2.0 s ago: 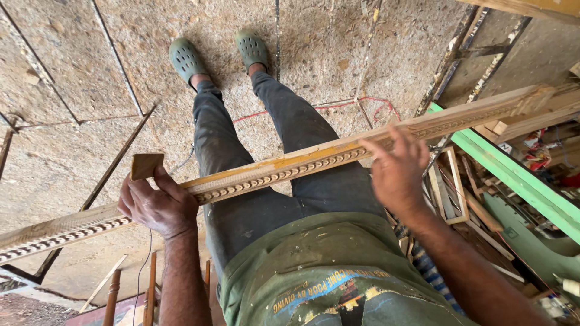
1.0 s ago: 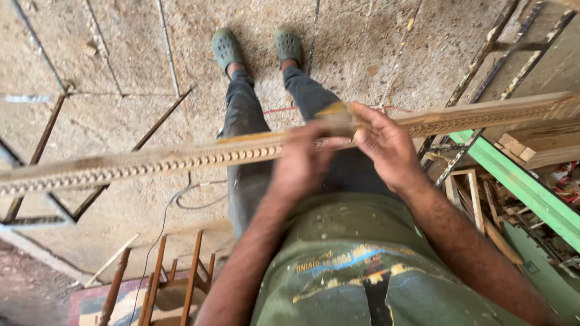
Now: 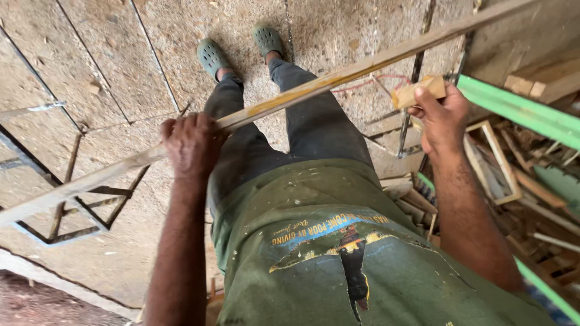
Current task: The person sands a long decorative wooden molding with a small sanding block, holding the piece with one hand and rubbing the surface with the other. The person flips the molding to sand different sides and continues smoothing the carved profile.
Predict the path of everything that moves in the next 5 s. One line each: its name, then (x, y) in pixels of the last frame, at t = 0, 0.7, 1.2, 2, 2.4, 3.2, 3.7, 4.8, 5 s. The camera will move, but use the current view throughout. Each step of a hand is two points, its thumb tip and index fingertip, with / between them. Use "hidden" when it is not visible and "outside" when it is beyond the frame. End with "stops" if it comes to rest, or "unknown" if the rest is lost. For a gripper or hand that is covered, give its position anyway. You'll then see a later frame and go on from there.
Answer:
long carved wooden molding: (249, 115) (211, 70) (201, 60) (206, 49) (206, 49) (208, 49) (202, 47) (208, 47) (207, 50)
small sanding block: (420, 92) (398, 26) (361, 25) (298, 22) (320, 17) (371, 4) hidden (299, 13) (327, 38)
left hand: (224, 132)/(207, 128) (158, 123)/(136, 108) (132, 109)/(121, 101) (142, 96)/(127, 88) (140, 94)/(126, 88) (140, 95)/(125, 86) (137, 97)/(122, 84) (136, 91)/(126, 86) (135, 92)/(125, 89)
right hand: (422, 90)/(429, 81) (398, 25)/(408, 21) outside/(389, 8) (293, 28)/(300, 14) outside/(381, 5) (364, 1)/outside outside (299, 15)/outside (326, 34)/(324, 22)

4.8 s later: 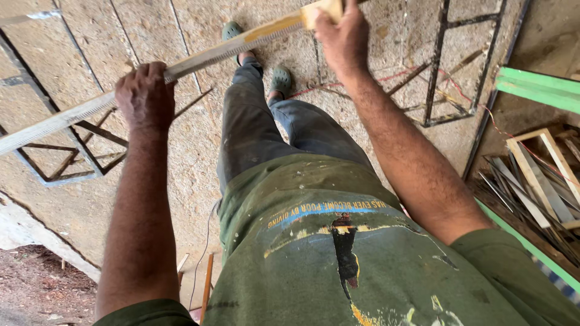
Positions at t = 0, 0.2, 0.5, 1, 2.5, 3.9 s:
long carved wooden molding: (237, 43) (236, 45) (240, 64) (240, 64) (183, 54) (185, 48)
small sanding block: (322, 13) (347, 37) (341, 84) (281, 95) (169, 86) (172, 92)
left hand: (170, 76)/(162, 71) (169, 77)/(160, 73) (287, 113)/(269, 72) (290, 109)/(273, 86) (184, 99)/(161, 77) (181, 106)/(165, 83)
right hand: (322, 14)/outside (345, 31)/(346, 22) (345, 92)/(347, 76) (351, 67)/(359, 45) (306, 32)/outside (323, 28)/(323, 1)

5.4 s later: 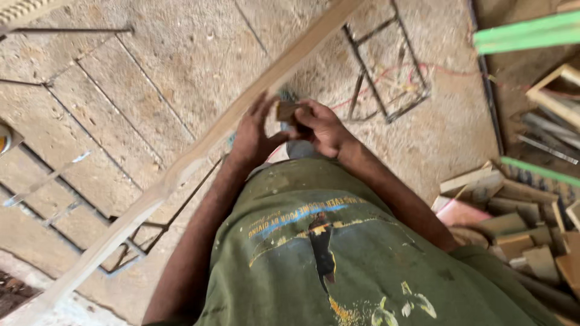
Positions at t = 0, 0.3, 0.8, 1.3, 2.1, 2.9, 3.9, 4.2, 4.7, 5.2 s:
long carved wooden molding: (227, 122) (236, 112) (241, 105) (244, 112) stops
small sanding block: (286, 111) (355, 73) (406, 41) (388, 25) (355, 11) (366, 5) (358, 5) outside (356, 2) (338, 33)
left hand: (286, 133)/(269, 98) (225, 137)/(210, 112) (222, 129)/(223, 111) (237, 135)/(233, 120) (236, 132)/(233, 118) (235, 133)/(233, 118) (232, 135)/(233, 118) (234, 133)/(233, 119) (231, 137)/(232, 121) (231, 137)/(230, 122)
right hand: (305, 105)/(293, 104) (363, 76)/(357, 75) (410, 44)/(406, 31) (390, 27)/(390, 10) (361, 25)/(351, 15) (369, 15)/(361, 4) (359, 10)/outside outside (357, 2)/outside (347, 40)/(333, 25)

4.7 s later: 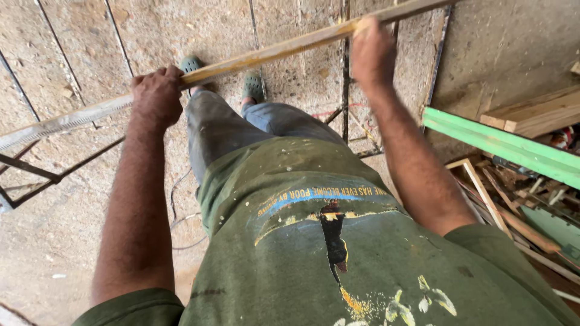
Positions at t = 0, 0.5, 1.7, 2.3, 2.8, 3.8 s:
small sanding block: (361, 28) (333, 46) (332, 30) (390, 15) (373, 35) (389, 20)
right hand: (362, 29)/(365, 21) (338, 58)/(333, 35) (330, 37)/(337, 25) (386, 20)/(396, 8) (368, 44)/(374, 25) (390, 23)/(392, 13)

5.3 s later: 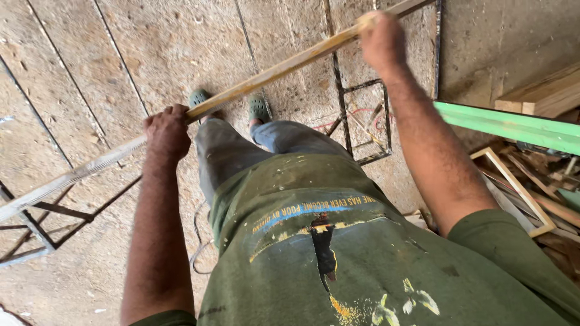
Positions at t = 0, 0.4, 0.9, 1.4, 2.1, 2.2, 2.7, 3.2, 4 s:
long carved wooden molding: (205, 108) (209, 104) (191, 131) (195, 129) stops
small sanding block: (366, 22) (332, 50) (375, 76) (379, 73) (381, 59) (381, 54) (382, 61) (372, 48) (388, 51)
left hand: (180, 126)/(184, 113) (189, 121)/(186, 112) (152, 156)/(149, 146) (174, 148)/(169, 139) (171, 139)/(169, 134) stops
right hand: (361, 21)/(362, 17) (330, 57)/(331, 48) (375, 80)/(377, 70) (388, 75)/(378, 65) (378, 73)/(382, 49) (375, 71)/(378, 47) (383, 66)/(387, 56) (371, 50)/(375, 45) (388, 56)/(391, 40)

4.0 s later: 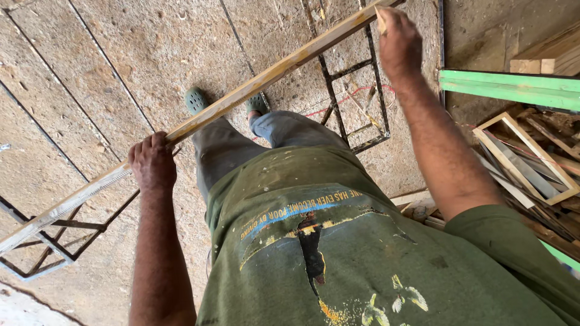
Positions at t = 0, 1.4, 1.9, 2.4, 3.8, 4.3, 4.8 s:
small sanding block: (381, 20) (394, 18) (396, 5) (377, 11) (383, 21) (378, 39) (364, 36)
right hand: (382, 26)/(383, 7) (401, 13)/(399, 12) (411, 1)/(413, 8) (387, 5)/outside (384, 18)/(400, 1) (378, 40)/(386, 34) (368, 38)/(369, 32)

